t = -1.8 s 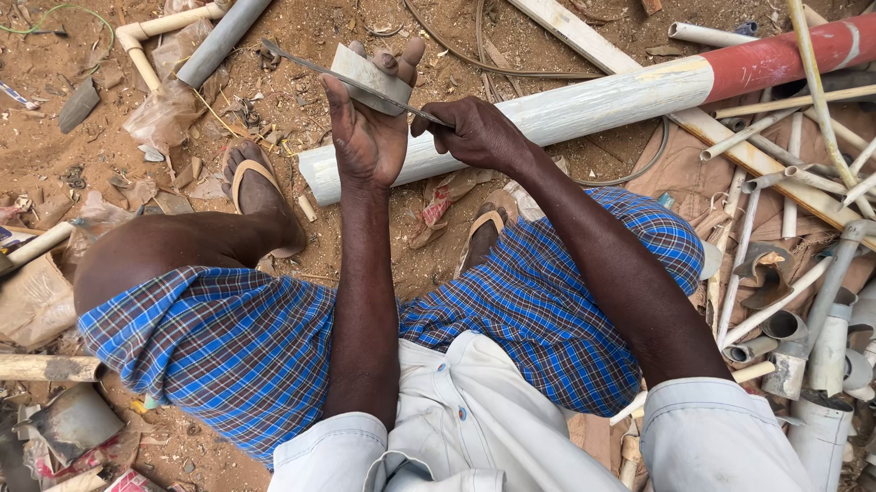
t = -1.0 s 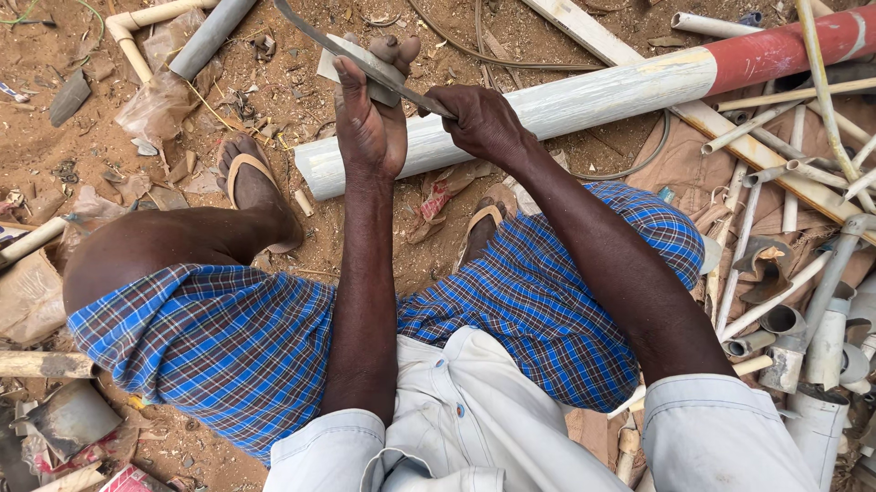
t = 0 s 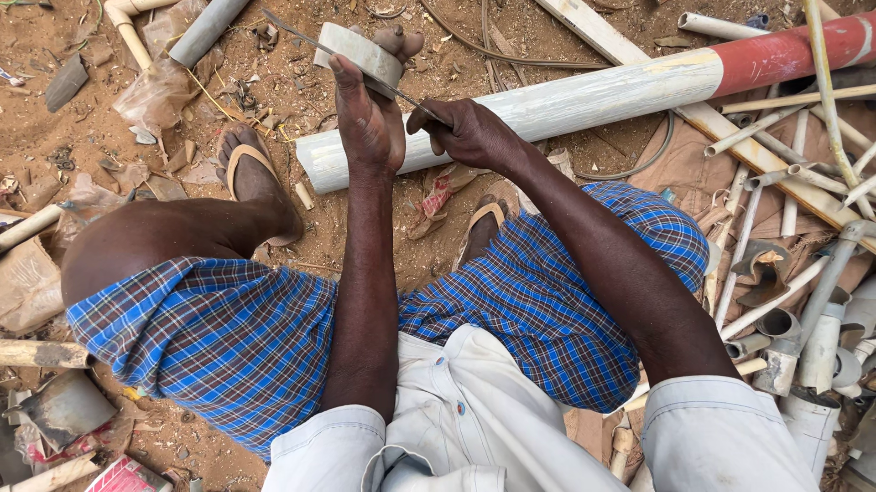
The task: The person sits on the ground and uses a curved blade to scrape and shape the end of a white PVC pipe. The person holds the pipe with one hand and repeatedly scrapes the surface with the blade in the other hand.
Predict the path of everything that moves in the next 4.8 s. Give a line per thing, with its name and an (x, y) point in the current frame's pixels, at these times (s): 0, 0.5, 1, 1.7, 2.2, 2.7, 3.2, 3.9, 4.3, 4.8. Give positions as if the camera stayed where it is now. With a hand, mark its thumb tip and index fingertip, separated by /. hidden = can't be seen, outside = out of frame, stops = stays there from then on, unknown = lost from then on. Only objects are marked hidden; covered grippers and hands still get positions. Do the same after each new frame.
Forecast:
curved blade with wooden handle: (400, 94) (415, 86) (401, 96) (423, 85) (405, 94) (402, 97) (413, 88) (405, 98) stops
left hand: (333, 71)/(386, 40) (343, 64)/(388, 52) (330, 73)/(388, 34) (348, 60)/(387, 49) (322, 70)/(372, 25) (321, 76)/(355, 25) (329, 70)/(384, 49) (320, 81)/(372, 37) (329, 77)/(388, 51) (323, 77)/(378, 36)
right hand: (423, 126)/(414, 131) (450, 87)/(437, 83) (429, 125)/(414, 123) (458, 80)/(442, 75) (442, 116)/(419, 117) (418, 124)/(410, 128) (443, 90)/(430, 85) (427, 124)/(414, 123) (440, 102)/(426, 99) (440, 109)/(424, 107)

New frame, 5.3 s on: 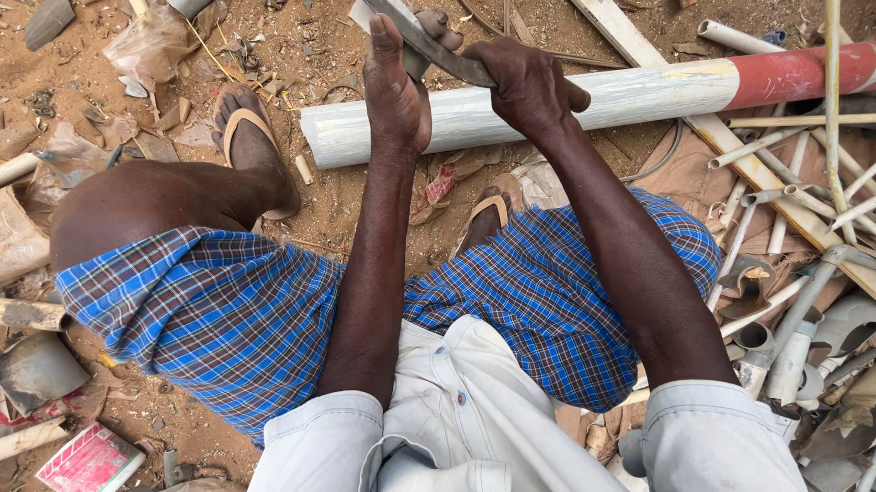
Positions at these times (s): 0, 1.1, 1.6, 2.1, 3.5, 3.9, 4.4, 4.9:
short curved white PVC pipe piece: (391, 25) (396, 21) (392, 18) (350, 10) hidden hidden (427, 34) (419, 30)
curved blade with wooden handle: (449, 63) (437, 74) (430, 74) (399, 68) (455, 22) (366, 37) outside (471, 76)
left hand: (375, 34)/(422, 24) (363, 45)/(428, 29) (363, 53)/(422, 51) (340, 54)/(317, 19) (372, 15)/(370, 2) (382, 15)/(379, 3) (411, 6)/outside (391, 12)/outside
right hand: (484, 60)/(468, 56) (467, 89)/(461, 98) (467, 79)/(449, 76) (438, 75)/(425, 54) (400, 28)/(403, 11) (360, 7)/outside (500, 23)/outside (512, 109)/(499, 84)

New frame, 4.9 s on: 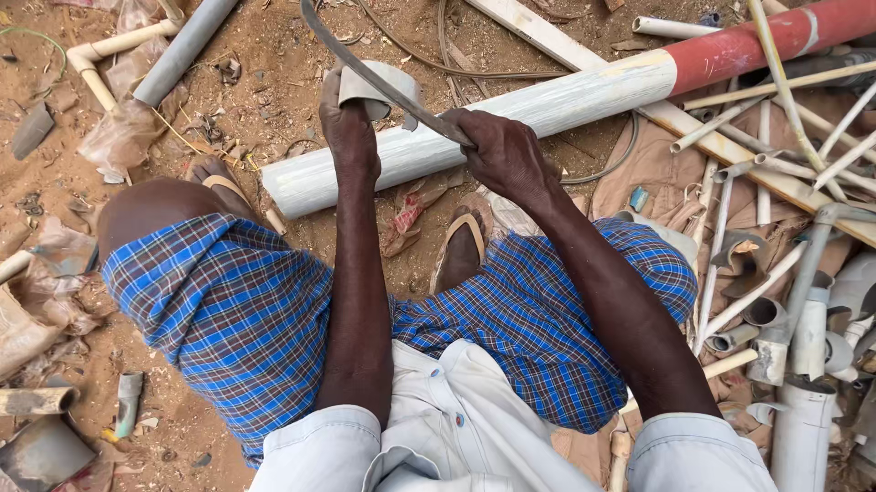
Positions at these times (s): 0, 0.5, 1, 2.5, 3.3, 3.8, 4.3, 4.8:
short curved white PVC pipe piece: (379, 87) (380, 90) (369, 86) (347, 44) (359, 81) (324, 71) (320, 60) (331, 76)
curved blade with wooden handle: (424, 118) (419, 123) (458, 77) outside (389, 59) (353, 8) (358, 6) (361, 12)
left hand: (352, 78)/(361, 66) (354, 83)/(363, 67) (343, 88)/(349, 69) (305, 52)/(312, 35) (336, 101)/(347, 61) (309, 77)/(308, 49) (329, 54)/(327, 45) (352, 70)/(347, 47)
right hand: (467, 138)/(450, 119) (460, 138)/(440, 125) (462, 107)/(454, 98) (473, 0)/outside (317, 21)/(311, 18) outside outside outside

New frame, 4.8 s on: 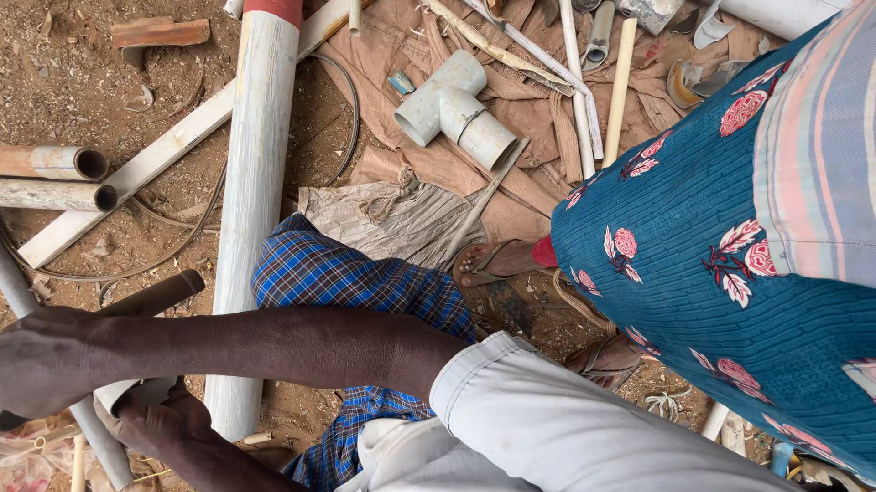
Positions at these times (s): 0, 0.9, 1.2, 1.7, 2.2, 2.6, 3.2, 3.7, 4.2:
short curved white PVC pipe piece: (130, 394) (163, 381) (162, 389) (182, 369) (179, 373) (180, 382) (193, 395) (192, 368) (180, 356)
curved blade with wooden handle: (89, 335) hidden hidden hidden hidden (1, 417) (39, 439) (70, 375) (24, 378)
left hand: (125, 380)/(113, 365) (130, 372)/(127, 324) (137, 386)/(137, 326) (145, 362)/(160, 325) (135, 374)/(146, 331) (135, 384)/(140, 346) (133, 399)/(121, 368) (155, 366)/(147, 363) (146, 364)/(144, 355)
right hand: (26, 386)/(37, 380) (15, 419)/(24, 414) (13, 420)/(19, 414) (38, 391)/(33, 384) (35, 419)/(15, 410) (25, 438)/(6, 424) (88, 459)/(30, 432) (122, 406)/(106, 388) (83, 415)/(79, 395)

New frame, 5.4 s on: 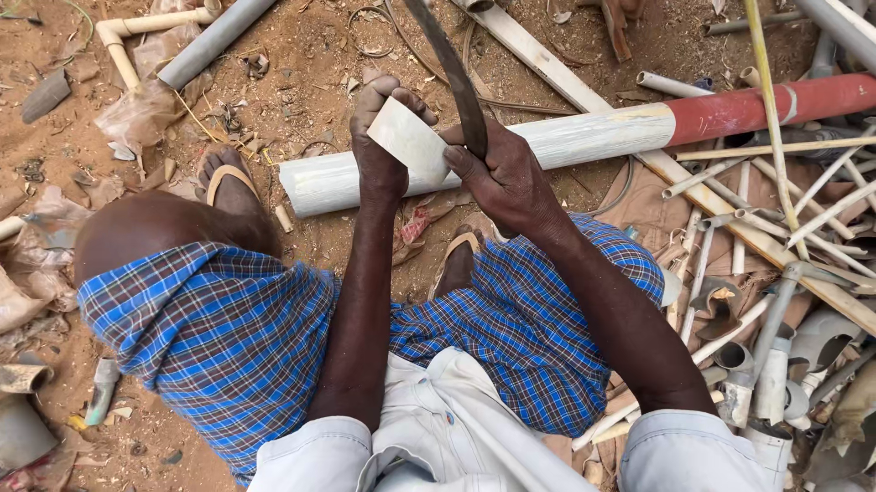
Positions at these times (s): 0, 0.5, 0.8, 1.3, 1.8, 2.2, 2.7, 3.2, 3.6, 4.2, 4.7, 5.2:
short curved white PVC pipe piece: (409, 142) (453, 101) (456, 94) (418, 91) (395, 84) (395, 94) (384, 92) (398, 86) (390, 91) (383, 92) stops
curved blade with wooden handle: (464, 96) (540, 77) (539, 74) (495, 78) (465, 103) (432, 116) (419, 126) (443, 124) (427, 130) stops
left hand: (392, 96)/(403, 86) (396, 98)/(429, 103) (407, 105)/(464, 115) (406, 106)/(449, 79) (407, 112)/(434, 84) (359, 111)/(435, 89) (356, 103)/(423, 85) (392, 102)/(422, 118) (376, 111)/(428, 109) (374, 105)/(418, 104) stops
right hand: (446, 150)/(444, 138) (491, 119)/(485, 109) (493, 120)/(488, 109) (467, 129)/(463, 115) (470, 150)/(465, 134) (461, 156)/(451, 140) (454, 167)/(444, 152) (494, 142)/(474, 120) (457, 170)/(449, 152) (455, 161)/(444, 145) (453, 152)/(444, 135) (451, 150)/(444, 134)

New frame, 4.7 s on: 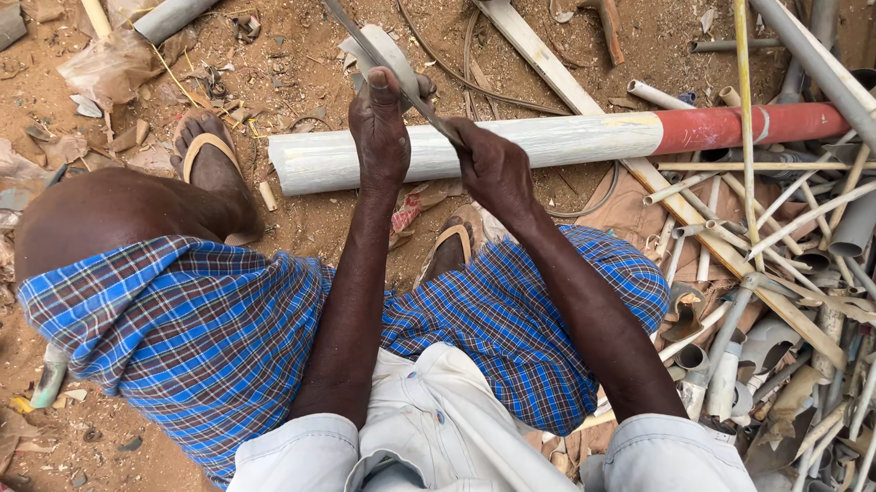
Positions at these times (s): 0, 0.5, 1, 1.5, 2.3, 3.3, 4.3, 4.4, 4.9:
left hand: (376, 77)/(416, 80) (376, 76)/(421, 77) (365, 83)/(425, 71) (386, 86)/(416, 55) (385, 79)/(426, 67) (380, 85)/(423, 82) (386, 86)/(418, 90) stops
right hand: (454, 138)/(446, 118) (451, 135)/(445, 118) (441, 142)/(434, 117) (448, 145)/(438, 125) (459, 133)/(450, 115) (437, 153)/(428, 142) (439, 152)/(430, 140) (449, 138)/(441, 124) (446, 139)/(438, 127)

